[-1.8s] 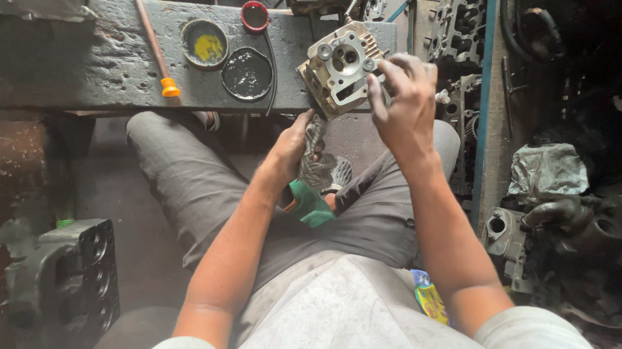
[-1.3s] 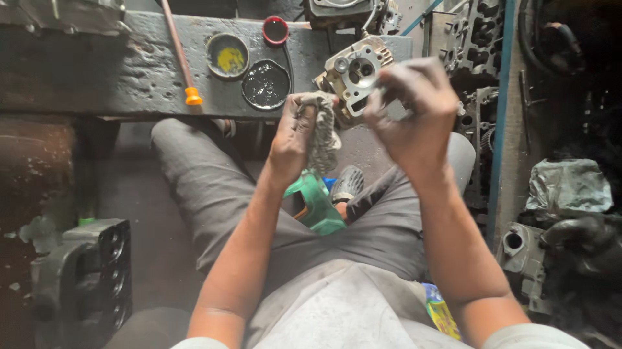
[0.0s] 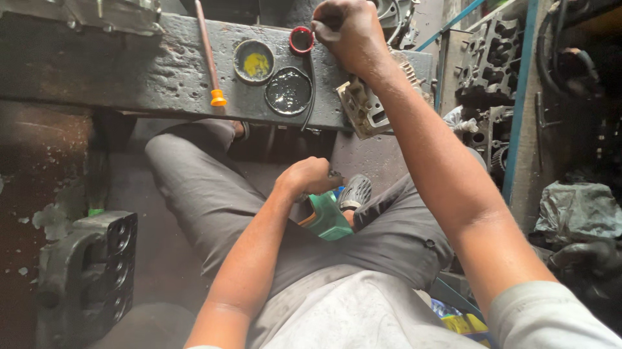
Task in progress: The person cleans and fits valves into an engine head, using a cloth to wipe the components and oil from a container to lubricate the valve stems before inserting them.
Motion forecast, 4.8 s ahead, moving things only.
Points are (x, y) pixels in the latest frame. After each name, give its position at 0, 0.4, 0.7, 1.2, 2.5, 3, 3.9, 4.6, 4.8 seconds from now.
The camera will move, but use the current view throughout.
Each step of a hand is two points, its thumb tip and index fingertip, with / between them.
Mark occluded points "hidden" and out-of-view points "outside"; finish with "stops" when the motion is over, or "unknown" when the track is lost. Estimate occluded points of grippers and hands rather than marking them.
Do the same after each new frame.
dirty grey rag: (333, 176) (336, 174) (337, 173) (338, 174) (305, 115) (323, 139) (339, 144) (345, 152) (345, 153)
steel engine valve: (363, 79) (363, 79) (363, 79) (363, 79) hidden hidden hidden (387, 89) (385, 85)
left hand: (343, 183)/(325, 181) (343, 181)/(324, 179) (346, 181)/(328, 179) (345, 182)/(325, 180) (308, 117)/(311, 101) (339, 139)/(332, 136) (350, 152)/(341, 137) (354, 159)/(346, 147) (353, 159)/(345, 148)
right hand: (315, 26)/(317, 16) (346, 16)/(350, 7) (407, 66)/(410, 55) (400, 81)/(403, 70) (342, 93)/(345, 82) (333, 14)/(343, 16) (396, 27)/(400, 30) (397, 91)/(398, 86) (395, 84)/(396, 79)

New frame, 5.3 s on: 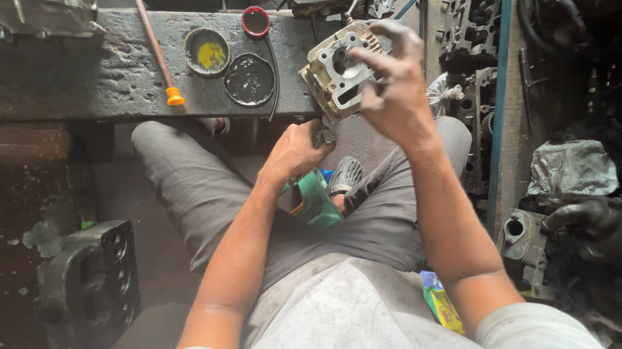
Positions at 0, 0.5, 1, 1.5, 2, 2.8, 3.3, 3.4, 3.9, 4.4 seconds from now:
small tan-stained cylinder head: (343, 72) (341, 68) (343, 72) (547, 143) (476, 235) hidden hidden hidden hidden hidden
dirty grey rag: (325, 137) (325, 139) (328, 138) (325, 143) (324, 156) (285, 202) hidden hidden hidden hidden
left hand: (333, 143)/(325, 132) (333, 147)/(323, 132) (336, 150)/(324, 130) (334, 153)/(322, 143) (335, 165)/(323, 148) (295, 207)/(288, 201) (287, 222)/(281, 221) (279, 231)/(274, 236) (268, 210)/(267, 213) (270, 207)/(269, 211)
right hand: (369, 84)/(348, 60) (325, 76)/(383, 18) (328, 86)/(376, 28) (506, 164)/outside (462, 233)/(503, 220) (370, 205)/(387, 198) (368, 170)/(379, 168) (368, 168)/(378, 167) (384, 100)/(383, 104) (346, 86)/(351, 88)

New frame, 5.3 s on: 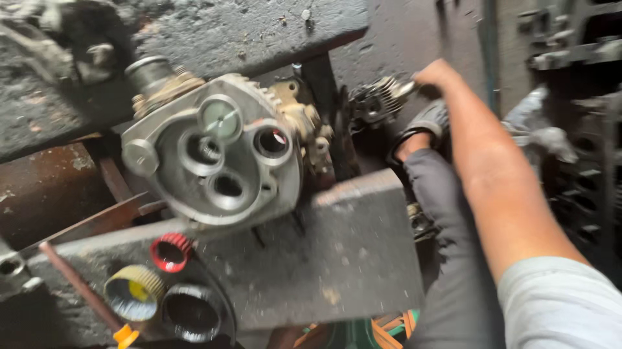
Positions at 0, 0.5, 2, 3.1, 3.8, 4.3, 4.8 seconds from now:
silver cylinder head with flanged intake pipe: (375, 103) (426, 70) outside (361, 220) (351, 254) (306, 307) outside
dirty grey rag: hidden hidden outside (354, 336) outside outside outside
left hand: (329, 294)/(330, 289) (324, 256)/(322, 242) outside/(243, 345) (374, 284)/(366, 261) (381, 297)/(365, 274) (350, 322)/(348, 322) (353, 334)/(338, 318)
right hand: (410, 86)/(419, 86) (459, 115)/(449, 118) outside (337, 331)/(348, 321) (331, 326)/(335, 310) outside outside

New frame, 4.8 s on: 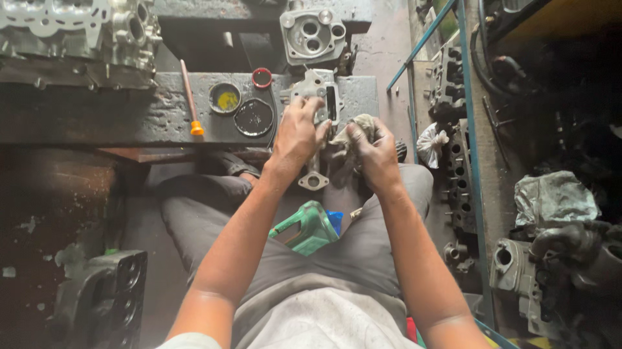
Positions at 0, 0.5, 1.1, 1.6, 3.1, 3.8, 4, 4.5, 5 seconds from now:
dirty grey rag: (354, 138) (344, 119) (325, 151) (327, 164) (324, 174) (346, 150) (334, 139) (339, 148) (344, 161)
steel engine valve: hidden hidden (291, 142) (307, 132) (305, 139) (318, 139) (315, 148) (319, 151) (312, 146)
left hand: (326, 123)/(320, 106) (332, 114)/(309, 92) (297, 132)/(261, 110) (304, 133)/(313, 133) (304, 132)/(308, 129) (305, 142)/(318, 141) (322, 153)/(329, 154) (322, 160)/(316, 159) (314, 153)/(312, 137)
right hand: (351, 127)/(349, 127) (343, 130)/(342, 111) (312, 157)/(312, 147) (317, 149)/(313, 160) (317, 155)/(308, 156) (335, 142)/(329, 135) (325, 147)/(321, 137) (326, 147)/(324, 135) (338, 153)/(325, 141)

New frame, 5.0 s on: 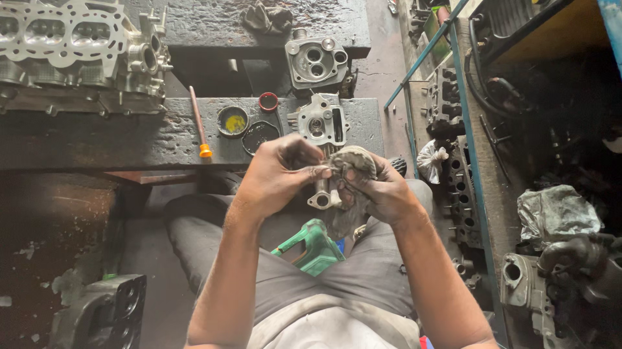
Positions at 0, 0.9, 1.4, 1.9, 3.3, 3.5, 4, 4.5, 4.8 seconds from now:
dirty grey rag: (351, 179) (336, 212) (328, 214) (376, 150) (370, 134) stops
steel engine valve: (326, 167) (346, 164) (340, 170) hidden hidden hidden hidden (267, 169) (327, 158)
left hand: (328, 173)/(325, 158) (351, 152)/(340, 145) (344, 148)/(331, 143) (265, 151)/(263, 145) (289, 177)/(300, 178) (291, 177)/(302, 178) (294, 179)/(300, 178) (258, 161)/(254, 150) (314, 149)/(309, 121)
right hand: (351, 173)/(337, 161) (347, 182)/(334, 173) (345, 178)/(338, 149) (375, 109)/(383, 107) (240, 134)/(237, 131) (237, 135)/(235, 131) (238, 134)/(235, 130) (301, 173)/(281, 127) (347, 233)/(356, 145)

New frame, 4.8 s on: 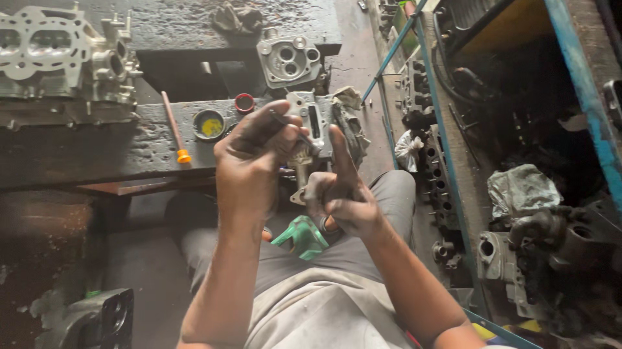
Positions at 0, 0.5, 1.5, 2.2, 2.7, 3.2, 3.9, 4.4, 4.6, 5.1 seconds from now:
steel engine valve: (307, 140) (352, 153) (335, 159) (338, 162) (343, 158) (341, 159) (333, 156) (327, 158) (328, 161) (318, 165)
left hand: (294, 131)/(287, 106) (339, 147)/(339, 128) (320, 153)/(320, 135) (323, 155)/(322, 138) (332, 152)/(325, 134) (330, 152)/(323, 134) (323, 144)/(315, 130) (316, 144)/(307, 137) (319, 146)/(309, 140) (311, 149)/(303, 145)
right hand: (332, 209)/(334, 128) (329, 213)/(381, 150) (324, 206)/(353, 148) (328, 198)/(357, 150) (329, 191)/(361, 144) (333, 188)/(360, 151) (330, 184)/(356, 142) (322, 188)/(336, 148) (326, 189)/(346, 147) (322, 190)/(322, 157)

